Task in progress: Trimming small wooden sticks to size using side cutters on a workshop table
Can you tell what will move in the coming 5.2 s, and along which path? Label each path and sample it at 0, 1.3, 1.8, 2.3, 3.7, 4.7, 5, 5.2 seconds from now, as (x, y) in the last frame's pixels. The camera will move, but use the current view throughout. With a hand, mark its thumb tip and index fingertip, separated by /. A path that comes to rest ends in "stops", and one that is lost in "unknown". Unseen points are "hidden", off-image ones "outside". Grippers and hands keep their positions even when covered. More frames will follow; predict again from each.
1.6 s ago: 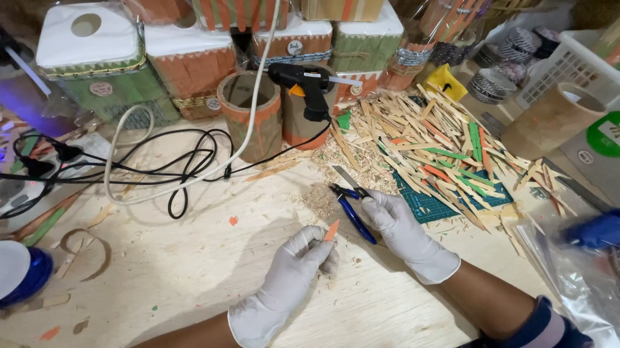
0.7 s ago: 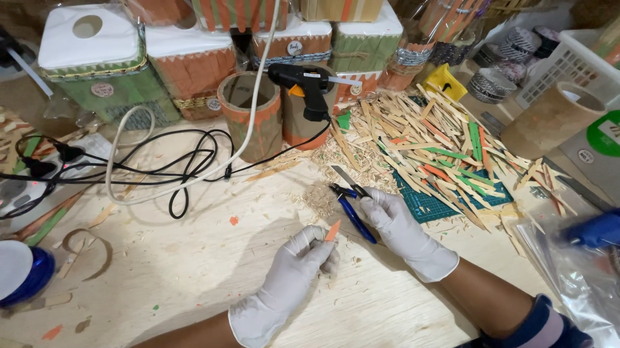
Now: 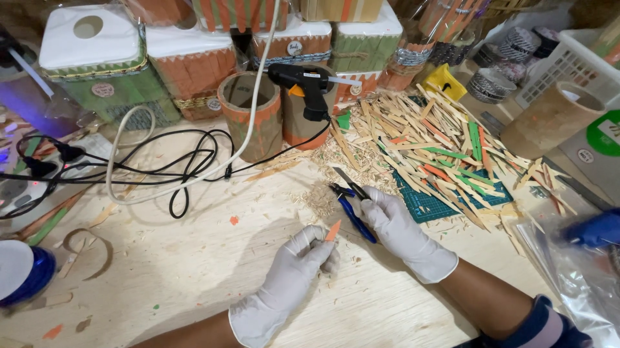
craft knife with black handle: (359, 190) (334, 222) (337, 220) (381, 161) (358, 218) (381, 196) stops
orange pointed wooden stick: (329, 237) (318, 230) (316, 235) (313, 241) (333, 242) (342, 218) stops
left hand: (333, 243)/(333, 250) (316, 232)/(324, 235) (316, 235)/(325, 235) (315, 236)/(320, 234) (335, 247)/(339, 244) (322, 236)/(327, 237) stops
right hand: (363, 200)/(361, 213) (342, 227)/(342, 220) (346, 224)/(346, 214) (382, 168)/(384, 176) (340, 229)/(335, 205) (363, 194)/(375, 210) stops

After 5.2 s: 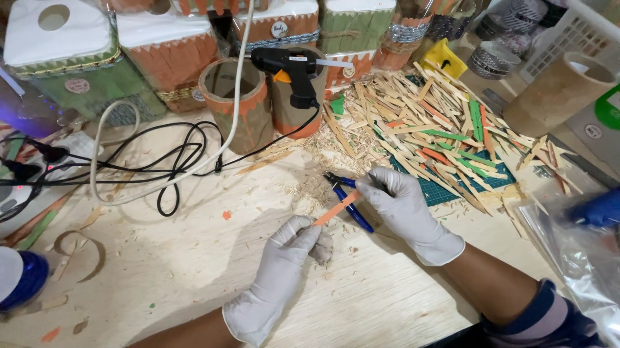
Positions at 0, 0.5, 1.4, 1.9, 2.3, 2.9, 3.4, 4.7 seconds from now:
orange pointed wooden stick: (338, 208) (339, 206) (339, 205) (341, 204) (341, 201) (341, 203) (335, 197) (222, 234)
left hand: (318, 228)/(321, 230) (314, 226)/(318, 231) (315, 227)/(316, 236) (315, 226)/(316, 234) (313, 225)/(319, 232) (314, 226)/(316, 235) (313, 223)/(320, 230) (222, 249)/(216, 260)
right hand: (357, 184)/(368, 199) (363, 180)/(375, 193) (366, 179)/(383, 196) (366, 175)/(378, 194) (368, 174)/(369, 186) (368, 176)/(368, 189) (365, 171)/(364, 185) (361, 187)/(362, 178)

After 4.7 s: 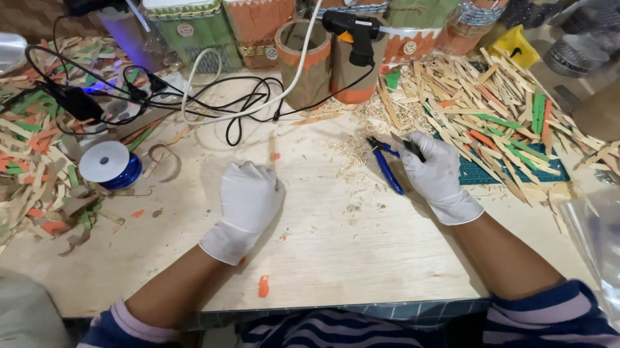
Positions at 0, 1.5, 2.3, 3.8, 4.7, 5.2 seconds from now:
craft knife with black handle: (411, 147) (273, 173) (291, 162) (591, 127) (558, 135) (545, 138)
orange pointed wooden stick: (272, 162) (241, 145) (256, 156) (275, 160) stops
left hand: (269, 179)/(263, 187) (227, 165)/(225, 172) (251, 174)/(242, 183) (322, 210)/(330, 187) (343, 179)/(347, 177) (341, 179)/(349, 174)
right hand: (400, 153)/(403, 144) (275, 185)/(271, 169) (293, 171)/(292, 163) (572, 115)/(568, 109) (531, 145)/(541, 148) (530, 146)/(541, 153)

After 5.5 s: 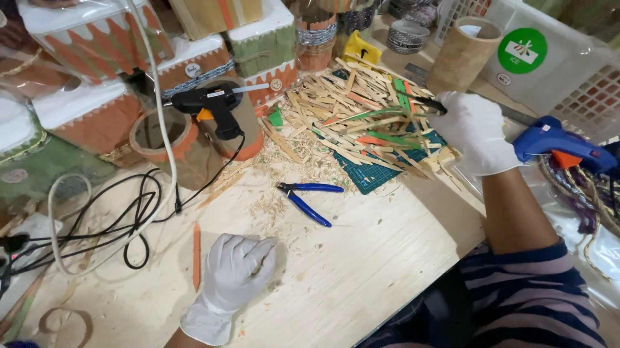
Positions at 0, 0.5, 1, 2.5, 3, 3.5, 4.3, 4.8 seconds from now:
craft knife with black handle: (429, 102) (401, 109) (292, 200) (309, 203) (278, 208) (277, 221) (284, 231) (286, 228)
green wooden stick: hidden hidden (263, 234) (269, 230) (249, 241) (247, 239) (263, 252) (266, 252)
left hand: (272, 245)/(272, 242) (276, 249)/(277, 246) (233, 232)/(240, 237) (285, 253)/(274, 236) (270, 238)/(277, 238) (258, 238)/(265, 247) (267, 255)/(270, 275) (272, 254)/(275, 275)
right hand: (430, 115)/(439, 109) (418, 111)/(416, 108) (295, 222)/(287, 203) (289, 213)/(286, 214) (284, 211)/(278, 209) (274, 225)/(280, 223) (277, 244)/(286, 224) (277, 240)/(288, 221)

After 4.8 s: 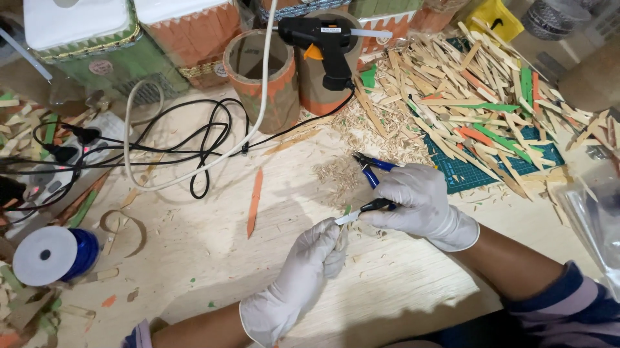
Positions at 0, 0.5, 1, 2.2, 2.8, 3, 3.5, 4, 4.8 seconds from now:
craft knife with black handle: (368, 207) (369, 205) hidden (365, 228) (379, 207) (443, 135) (359, 204) (359, 214) (396, 160)
green wooden stick: (342, 227) (342, 229) (343, 241) (346, 246) (343, 235) (333, 230) (332, 219) (338, 226) (348, 244)
left hand: (338, 227)/(336, 249) (337, 227)/(336, 250) (342, 241)/(343, 262) (341, 244)/(345, 264) (338, 238)/(338, 255) (332, 233)/(323, 252) (331, 225)/(336, 229) (336, 233)/(348, 234) (347, 247)/(341, 266)
right hand: (357, 218)/(372, 200) (355, 219)/(375, 193) (462, 109)/(452, 124) (355, 241)/(378, 216) (361, 224)/(390, 203) (430, 127)/(441, 151) (354, 215)/(348, 200) (347, 222)/(346, 208) (377, 161)/(391, 174)

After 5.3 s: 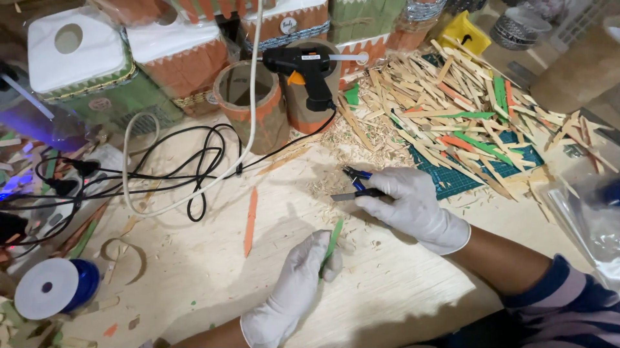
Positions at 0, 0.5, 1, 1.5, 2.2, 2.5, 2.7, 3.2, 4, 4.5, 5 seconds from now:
craft knife with black handle: (365, 193) (350, 222) (358, 224) (352, 222) (352, 230) (425, 137) (385, 183) (350, 222) (415, 127) (352, 210) (346, 224)
green wooden stick: (331, 246) (331, 242) (338, 252) (332, 247) (335, 254) (363, 294) (329, 234) (329, 238) (353, 277) (323, 238) (330, 249)
left hand: (323, 235)/(349, 252) (330, 238)/(341, 238) (335, 247)/(335, 268) (327, 239)/(334, 246) (331, 246)/(335, 267) (358, 290)/(358, 303) (328, 239)/(332, 245) (331, 240)/(339, 233) (353, 277)/(353, 300) (323, 232)/(331, 239) (326, 242)/(334, 256)
right hand: (358, 202)/(359, 181) (341, 231)/(353, 218) (344, 241)/(368, 214) (340, 233)/(340, 214) (340, 244)/(365, 224) (409, 132)/(427, 158) (368, 189)/(385, 192) (342, 232)/(352, 220) (407, 124)/(434, 153) (342, 220)/(350, 207) (336, 236)/(343, 217)

